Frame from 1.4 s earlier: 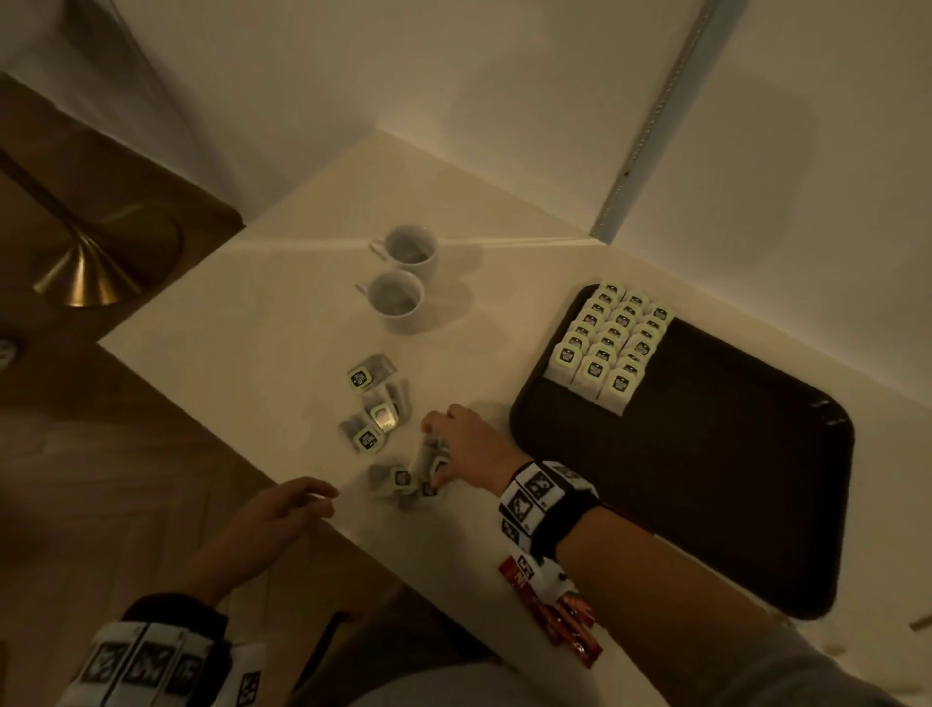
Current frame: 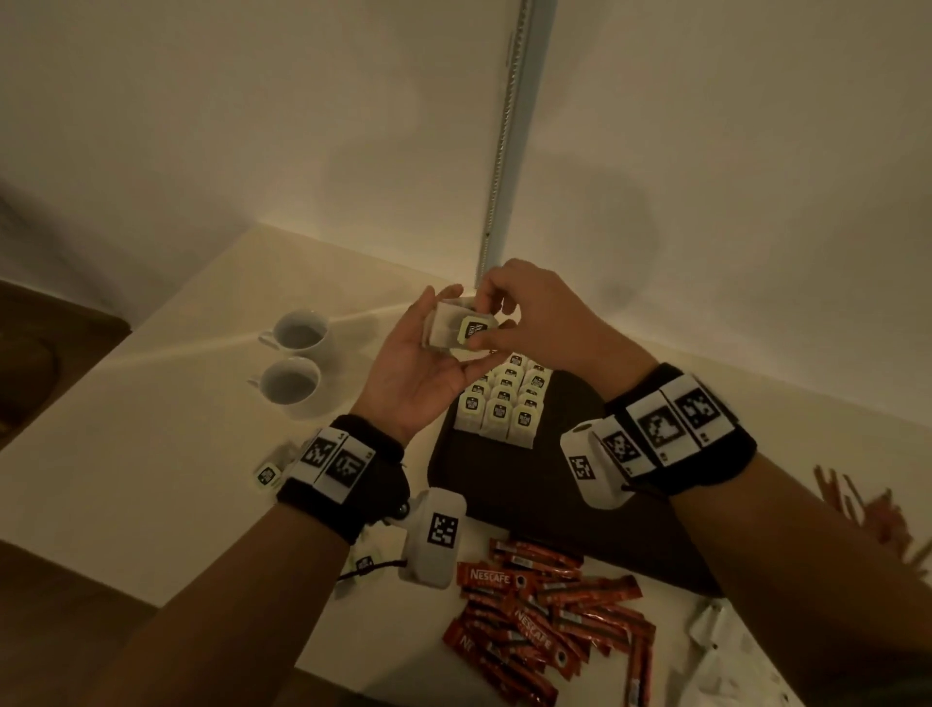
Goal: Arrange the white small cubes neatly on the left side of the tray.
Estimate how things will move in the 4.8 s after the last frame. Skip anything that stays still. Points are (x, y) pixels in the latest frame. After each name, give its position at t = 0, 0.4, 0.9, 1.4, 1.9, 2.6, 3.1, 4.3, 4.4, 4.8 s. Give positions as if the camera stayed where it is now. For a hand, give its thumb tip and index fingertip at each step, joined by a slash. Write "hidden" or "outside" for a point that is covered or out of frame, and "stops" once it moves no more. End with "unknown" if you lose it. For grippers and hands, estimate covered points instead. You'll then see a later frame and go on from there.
white tea bag with dark label: (462, 327) (501, 277) (537, 229) (501, 222) (504, 227) (473, 435) (467, 422) stops
white tea bag with dark label: hidden (471, 347) (501, 314) (462, 277) (477, 300) (377, 340) (386, 343) (464, 267) (469, 257) (476, 209)
white tea bag with dark label: hidden hidden hidden hidden hidden hidden hidden (446, 321) (438, 307) (427, 266)
left hand: (437, 289)/(470, 293) (486, 303)/(492, 301) (515, 270)/(521, 255) (503, 263)/(504, 255) (500, 263)/(503, 258) (348, 289)/(393, 303) (342, 300)/(405, 307) (466, 306)/(468, 299) (472, 297)/(472, 281) (466, 249)/(472, 230)
right hand: (469, 344)/(482, 316) (502, 275)/(499, 249) (504, 186)/(498, 179) (501, 214)/(503, 199) (496, 196)/(492, 191) (477, 422)/(475, 416) (477, 408)/(479, 404) (468, 275)/(458, 247) (467, 245)/(460, 233) (477, 207)/(476, 183)

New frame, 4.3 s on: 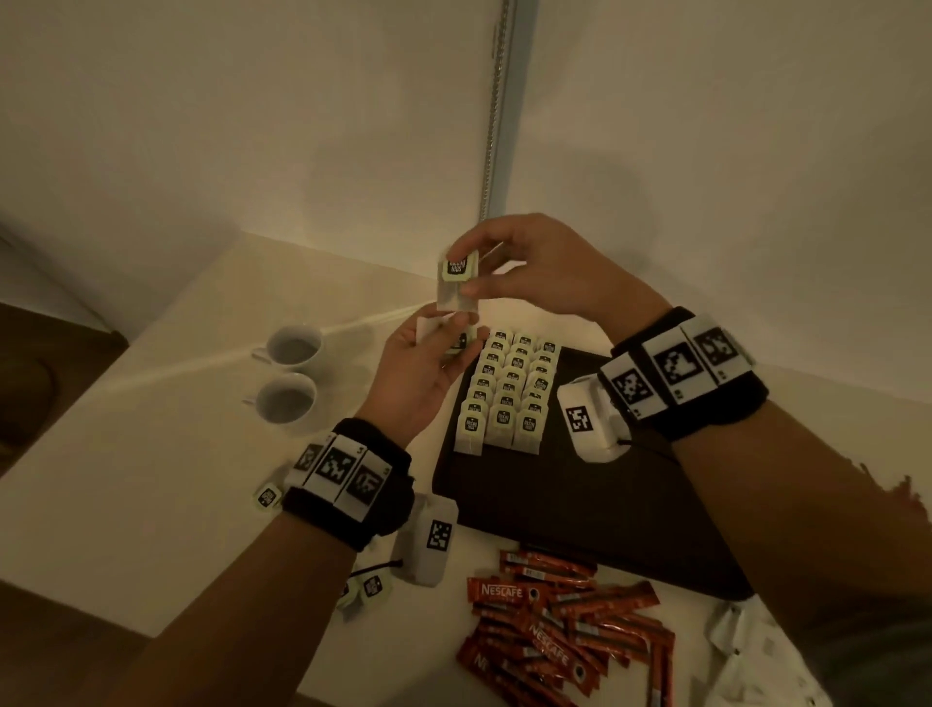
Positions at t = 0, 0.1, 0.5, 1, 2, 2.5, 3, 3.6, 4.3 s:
white tea bag with dark label: (457, 281) (462, 272) (466, 221) (467, 224) (485, 216) (491, 235) (509, 442) (499, 436) (498, 437)
white tea bag with dark label: (441, 334) (432, 320) (418, 280) (412, 273) (476, 288) (482, 297) (406, 340) (409, 337) (449, 307)
left hand: (461, 317)/(463, 310) (467, 309)/(467, 291) (458, 260)/(463, 240) (454, 249)/(451, 234) (479, 258)/(483, 249) (487, 264)/(483, 251) (408, 352)/(408, 319) (396, 320)/(404, 321) (436, 308)/(447, 302)
right hand: (462, 286)/(450, 257) (459, 256)/(451, 243) (467, 217)/(465, 190) (481, 204)/(468, 200) (471, 211)/(474, 194) (471, 200)/(472, 190) (510, 423)/(499, 420) (505, 420)/(500, 414) (458, 307)/(464, 299)

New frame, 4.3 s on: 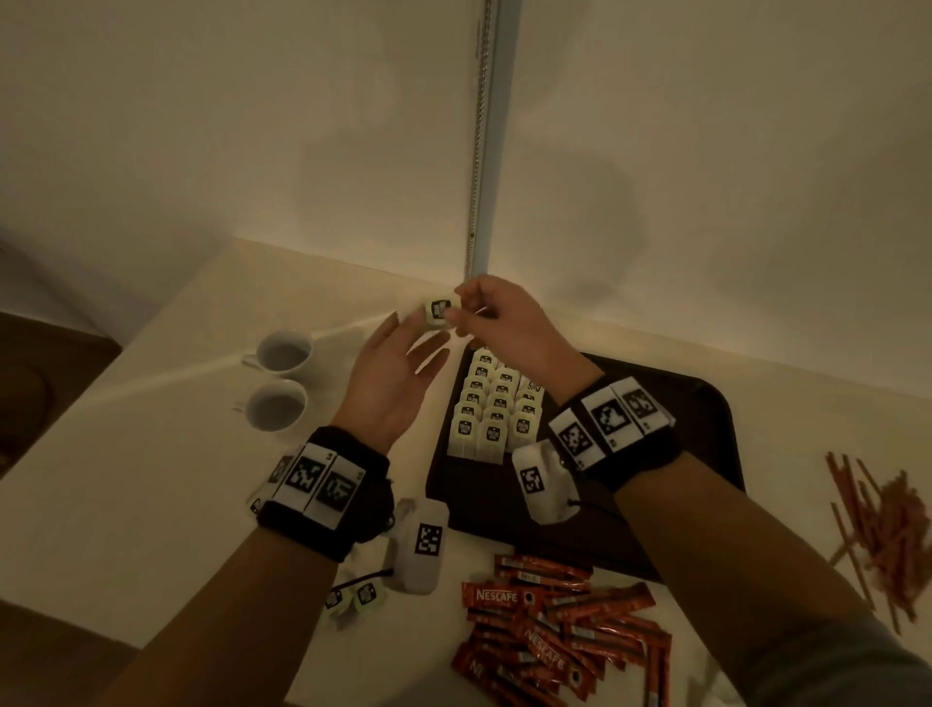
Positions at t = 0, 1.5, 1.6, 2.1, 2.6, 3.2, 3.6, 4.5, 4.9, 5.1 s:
white tea bag with dark label: (435, 312) (467, 231) (470, 230) (485, 268) (524, 467) (520, 445) stops
white tea bag with dark label: (367, 593) (367, 593) (367, 593) (367, 593) (367, 593) (367, 593) (367, 593) (383, 543) (364, 451) (372, 409)
white tea bag with dark label: (329, 599) (329, 599) (329, 599) (329, 599) (329, 599) (329, 599) (329, 599) (366, 559) (332, 461) (344, 429)
left hand: (424, 313)/(434, 307) (494, 274)/(497, 252) (506, 278)/(500, 244) (485, 305)/(485, 278) (289, 546)/(304, 535) (247, 617)/(263, 604) (266, 603)/(265, 581) (270, 570)/(257, 564) (359, 454)/(381, 440) (382, 351)/(435, 363)
right hand: (446, 312)/(452, 303) (457, 179)/(465, 179) (460, 173)/(467, 175) (484, 232)/(483, 224) (532, 451)/(530, 447) (526, 427)/(531, 421) (365, 588)/(350, 549) (390, 560)/(376, 539) (382, 458)/(355, 427) (385, 413)/(358, 381)

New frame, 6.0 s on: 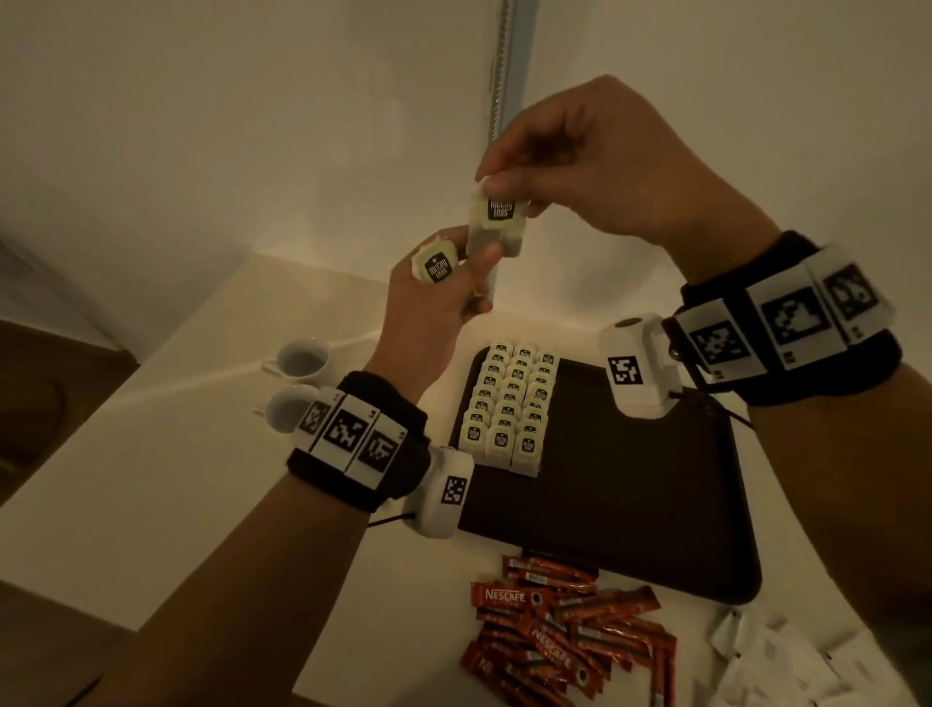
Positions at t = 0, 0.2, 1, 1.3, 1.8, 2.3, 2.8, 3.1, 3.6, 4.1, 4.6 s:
white tea bag with dark label: (498, 219) (501, 207) (489, 209) (496, 237) (479, 397) (472, 462) (467, 454) stops
white tea bag with dark label: (435, 265) (448, 252) (438, 262) (441, 292) (373, 364) (373, 371) (378, 376) (414, 363) (467, 290) (479, 211) (489, 371)
white tea bag with dark label: hidden hidden hidden hidden hidden hidden hidden hidden (445, 314) (434, 264) (401, 342)
left hand: (493, 254)/(487, 241) (507, 241)/(499, 225) (496, 241)/(485, 233) (483, 270)/(488, 271) (333, 321)/(402, 343) (334, 329)/(402, 352) (335, 332)/(406, 356) (379, 307)/(452, 333) (435, 271)/(485, 284) (490, 248)/(485, 239) (404, 329)/(411, 328)
right hand: (486, 181)/(476, 173) (477, 159)/(471, 138) (479, 168)/(476, 157) (482, 206)/(480, 190) (508, 433)/(496, 430) (480, 444)/(479, 438) (464, 414)/(469, 409) (402, 352)/(404, 333) (461, 279)/(462, 257) (462, 180)/(470, 169) (505, 426)/(499, 423)

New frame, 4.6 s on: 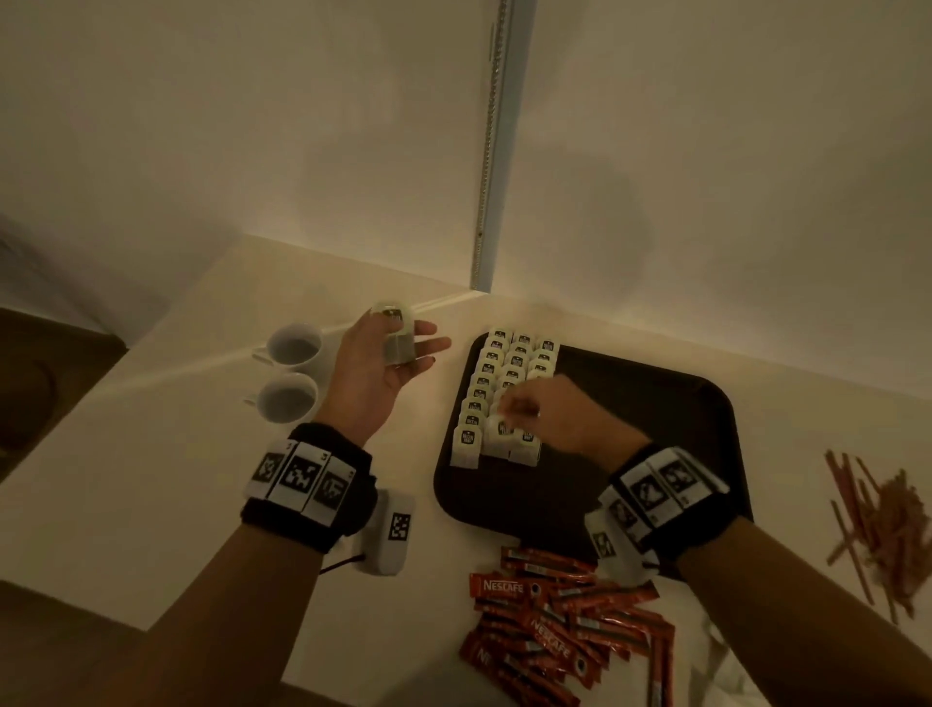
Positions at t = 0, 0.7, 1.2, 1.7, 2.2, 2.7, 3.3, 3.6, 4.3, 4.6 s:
white tea bag with dark label: (489, 354) (493, 450) stops
white tea bag with dark label: (396, 331) (390, 333) (435, 286) (445, 135) (475, 185) (474, 196) (531, 445) (531, 468) (520, 459) (520, 460)
white tea bag with dark label: (276, 490) (276, 490) (276, 490) (276, 490) (276, 490) (276, 490) (276, 490) (276, 490) (276, 490) (257, 495)
left hand: (399, 317)/(407, 316) (362, 305)/(398, 314) (462, 298)/(456, 273) (467, 194)/(468, 152) (450, 169)/(482, 154) (496, 229)/(500, 194) (387, 419)/(402, 412) (305, 500)/(321, 492) (281, 544)/(258, 495) (311, 533)/(269, 457)
right hand: (504, 417)/(498, 414) (503, 431)/(501, 429) (435, 268)/(434, 264) (447, 84)/(438, 88) (449, 138)/(451, 130) (461, 144)/(464, 143) (531, 434)/(527, 430) (537, 451)/(537, 448) (510, 429)/(523, 421) (484, 461)/(483, 454)

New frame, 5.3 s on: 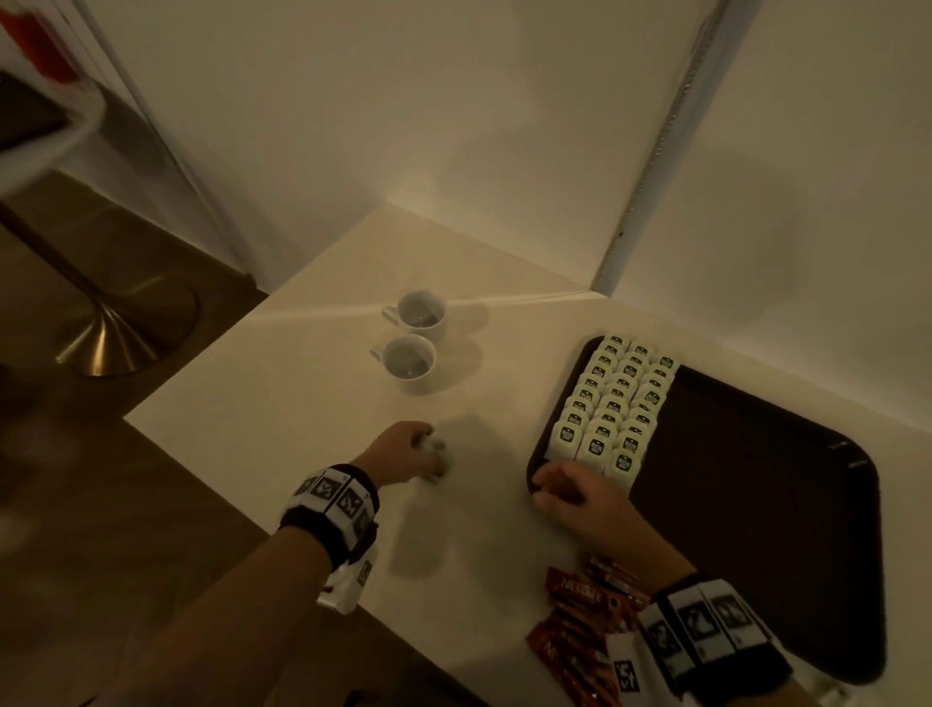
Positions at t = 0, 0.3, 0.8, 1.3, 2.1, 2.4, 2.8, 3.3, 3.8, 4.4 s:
white tea bag with dark label: (433, 446) (513, 403) (569, 384) (585, 388) (644, 240) (623, 251) (675, 230) (661, 233) (669, 252) (683, 250)
white tea bags with dark labels: (435, 464) (505, 435) (536, 397) (560, 411) (604, 285) (600, 282) (626, 277) (631, 288) stops
left hand: (448, 461)/(437, 445) (531, 395)/(536, 407) (546, 372)/(554, 366) (580, 365)/(618, 377) (661, 274)/(651, 269) (664, 272)/(667, 257) (685, 272)/(676, 263) (681, 272)/(681, 259) (680, 268)/(682, 264) (691, 292)/(681, 268)
right hand: (535, 497)/(533, 482) (518, 415)/(519, 400) (580, 383)/(580, 363) (582, 391)/(587, 367) (653, 197)/(658, 195) (658, 192)/(659, 197) (666, 201)/(682, 190) (670, 224)/(674, 207) (655, 239)/(660, 227) (675, 235)/(678, 218)

